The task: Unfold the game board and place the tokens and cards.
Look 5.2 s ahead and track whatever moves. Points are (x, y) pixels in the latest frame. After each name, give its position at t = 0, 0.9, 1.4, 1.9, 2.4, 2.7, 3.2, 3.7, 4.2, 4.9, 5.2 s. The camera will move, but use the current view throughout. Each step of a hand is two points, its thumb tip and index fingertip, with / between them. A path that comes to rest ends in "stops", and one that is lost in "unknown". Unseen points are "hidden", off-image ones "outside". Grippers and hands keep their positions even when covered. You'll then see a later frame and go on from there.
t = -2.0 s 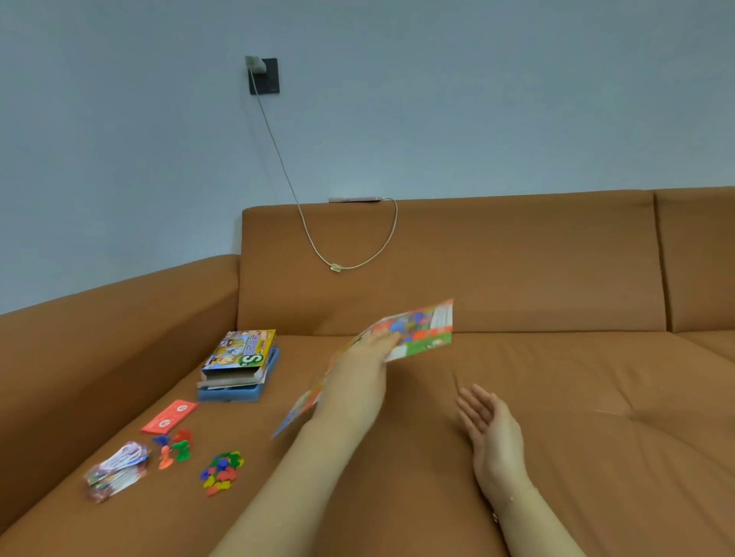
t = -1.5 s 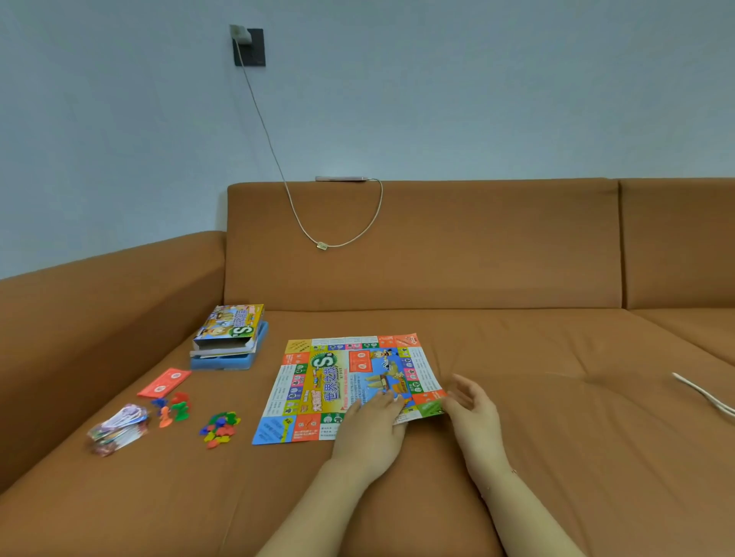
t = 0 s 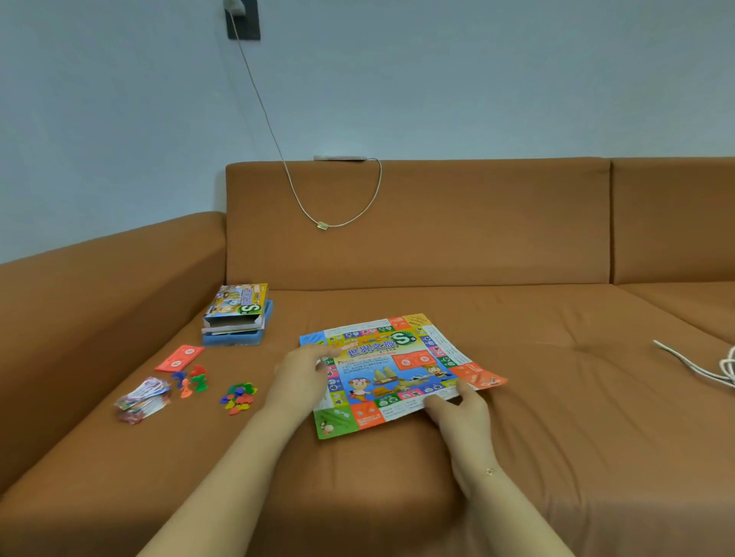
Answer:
colorful paper game board: (390, 370) (370, 366) stops
blue and orange pawns: (184, 384) (184, 384) (184, 384) (184, 384) (181, 382) (181, 384) (176, 372) (215, 362) (387, 369) (445, 396) (449, 395)
red and green pawns: (199, 379) (199, 379) (199, 379) (199, 379) (196, 377) (198, 378) (198, 378) (252, 352) (436, 357) (461, 396) (461, 398)
left hand: (315, 360)/(338, 348) (368, 395)/(373, 371) (299, 393)/(308, 370) (165, 391)/(170, 372) (197, 378)/(188, 370) (191, 376)/(177, 375) (176, 369)/(170, 375) (215, 357)/(213, 361) (388, 364)/(387, 371) (446, 397)/(446, 397) (450, 397)/(449, 397)
right hand: (425, 399)/(427, 382) (399, 395)/(409, 368) (348, 401)/(355, 382) (237, 388)/(232, 379) (201, 385)/(200, 376) (198, 381)/(200, 371) (193, 381)/(196, 376) (247, 360)/(248, 358) (435, 370)/(436, 367) (461, 412)/(462, 405) (462, 414)/(464, 405)

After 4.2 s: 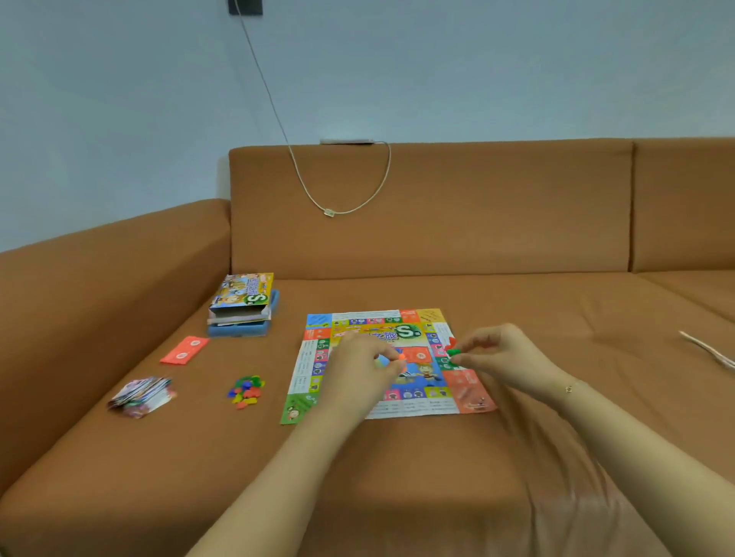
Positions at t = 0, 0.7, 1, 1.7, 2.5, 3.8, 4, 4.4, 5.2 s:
blue and orange pawns: (401, 362) (462, 389) stops
red and green pawns: (452, 349) (479, 389) stops
red card deck: (184, 350) (184, 350) (184, 350) (184, 350) (184, 350) (212, 326) (248, 343) (347, 413) (400, 329)
left hand: (402, 357)/(401, 364) (463, 391)/(463, 391) (468, 392)/(466, 391) (467, 399)/(466, 393) (271, 371)/(279, 361) (204, 326)/(199, 326) (241, 343)/(235, 342) (336, 411)/(337, 402) (375, 346)/(364, 320)
right hand: (452, 363)/(452, 360) (479, 406)/(480, 400) (480, 409)/(482, 400) (491, 402)/(492, 394) (330, 371)/(320, 366) (264, 343)/(252, 337) (296, 347)/(280, 335) (362, 406)/(352, 378) (418, 328)/(419, 331)

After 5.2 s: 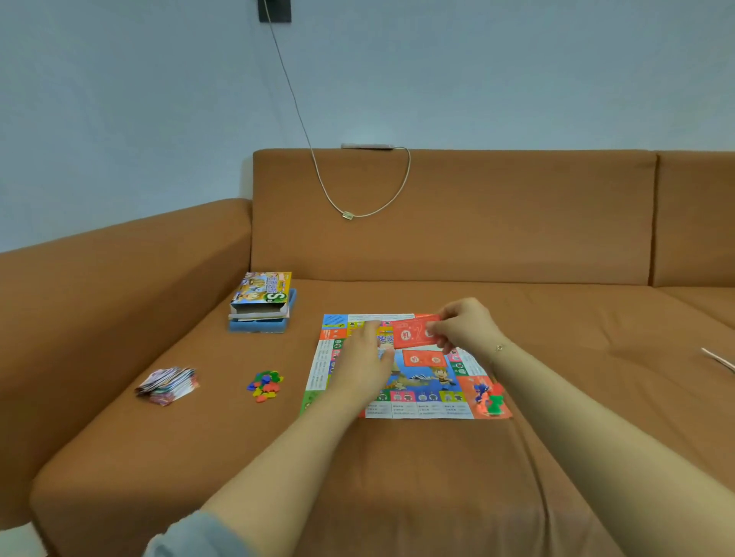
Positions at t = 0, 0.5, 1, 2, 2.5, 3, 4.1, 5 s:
red card deck: (417, 332) (422, 357) stops
bunch of small red tokens: (268, 390) (268, 390) (268, 390) (268, 390) (268, 390) (268, 390) (268, 390) (253, 410)
left hand: (391, 347)/(382, 321) (397, 368)/(396, 352) (398, 368)/(397, 352) (266, 408)/(282, 399) (243, 396)/(253, 378) (256, 398)/(257, 389) (253, 386)/(261, 383) (246, 410)/(254, 406)
right hand: (435, 331)/(436, 334) (437, 354)/(438, 353) (438, 352)/(444, 344) (368, 403)/(362, 404) (317, 385)/(300, 387) (305, 365)/(280, 376) (296, 380)/(278, 393) (285, 384)/(270, 378)

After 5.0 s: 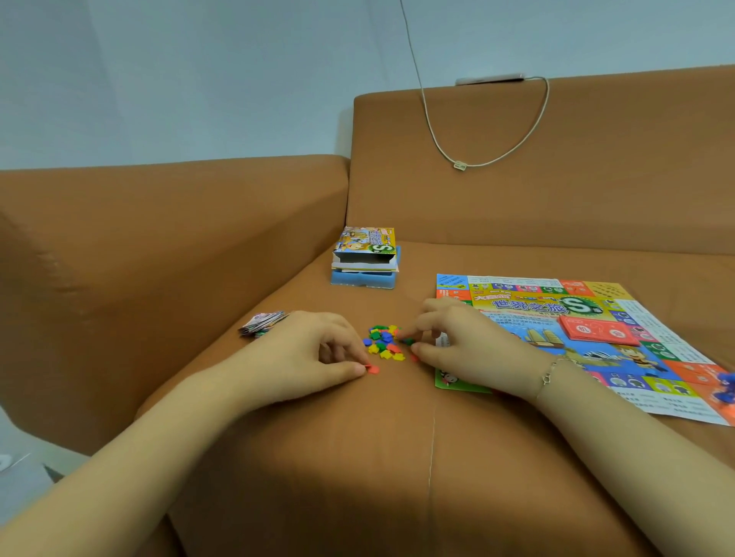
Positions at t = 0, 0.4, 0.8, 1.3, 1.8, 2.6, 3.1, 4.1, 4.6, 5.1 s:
small red token: hidden hidden hidden hidden hidden hidden hidden (420, 330) (413, 334) (429, 314)
left hand: (367, 367)/(375, 364) (391, 347)/(392, 342) (395, 352)/(391, 350) (365, 350)/(361, 354) (375, 355)/(390, 351) (361, 345)/(374, 342) (379, 325)/(395, 330) (385, 321)/(389, 327) (396, 328)/(394, 330) (400, 324)/(391, 330)
right hand: (411, 343)/(390, 334) (416, 326)/(405, 325) (415, 328)/(397, 325) (409, 321)/(407, 324) (409, 346)/(414, 350) (399, 352)/(393, 352) (413, 326)/(398, 330) (418, 322)/(417, 335) (412, 326)/(410, 338) (429, 306)/(428, 320)

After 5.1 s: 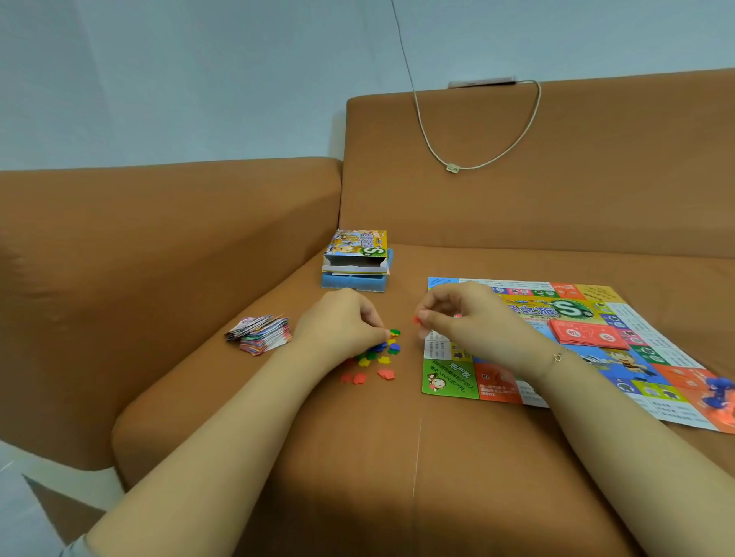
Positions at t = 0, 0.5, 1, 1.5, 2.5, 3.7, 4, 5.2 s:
small red token: (418, 318) (412, 328) (399, 340) (390, 339) (378, 348) hidden hidden hidden
left hand: (390, 328)/(380, 335) (380, 319)/(383, 324) (350, 332)/(353, 340) (345, 353)/(344, 357) (343, 325)/(356, 319) (353, 330)/(349, 336) (342, 371)/(336, 374) (379, 380)/(384, 366)
right hand: (418, 310)/(417, 324) (412, 319)/(411, 330) (399, 333)/(397, 343) (391, 333)/(390, 345) (378, 341)/(375, 351) (393, 365)/(393, 356) (388, 377)/(387, 371) (395, 340)/(404, 348)

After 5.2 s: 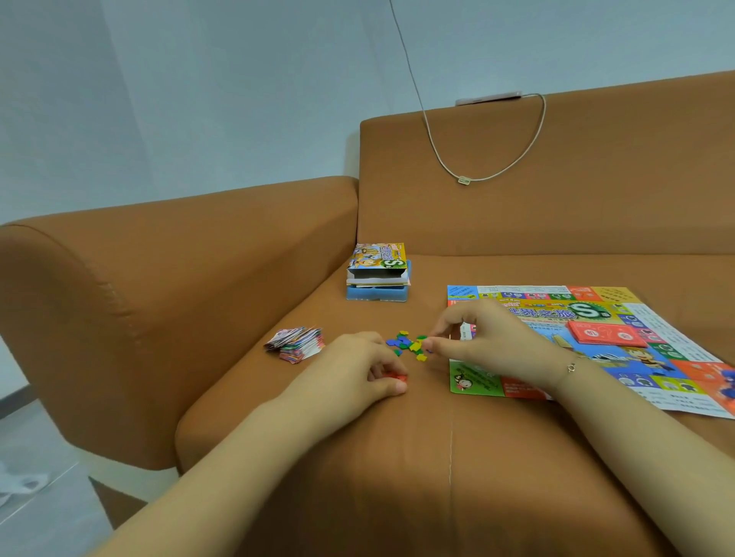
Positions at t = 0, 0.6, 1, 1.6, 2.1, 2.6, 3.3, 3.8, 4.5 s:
bunch of small red tokens: (399, 379) (398, 371) (389, 370) (336, 353) (324, 345) (313, 338) (307, 335) (343, 324) (382, 312)
left hand: (410, 382)/(413, 369) (408, 364)/(407, 362) (387, 354)/(394, 358) (340, 345)/(352, 334) (335, 336)/(327, 343) (324, 331)/(332, 319) (310, 322)/(308, 330) (379, 270)/(383, 276) (392, 289)/(400, 292)
right hand: (422, 344)/(431, 352) (429, 346)/(439, 356) (432, 344)/(442, 358) (430, 346)/(440, 361) (407, 367)/(407, 366) (379, 378)/(386, 374) (369, 376)/(368, 372) (420, 292)/(423, 291) (401, 317)/(398, 313)

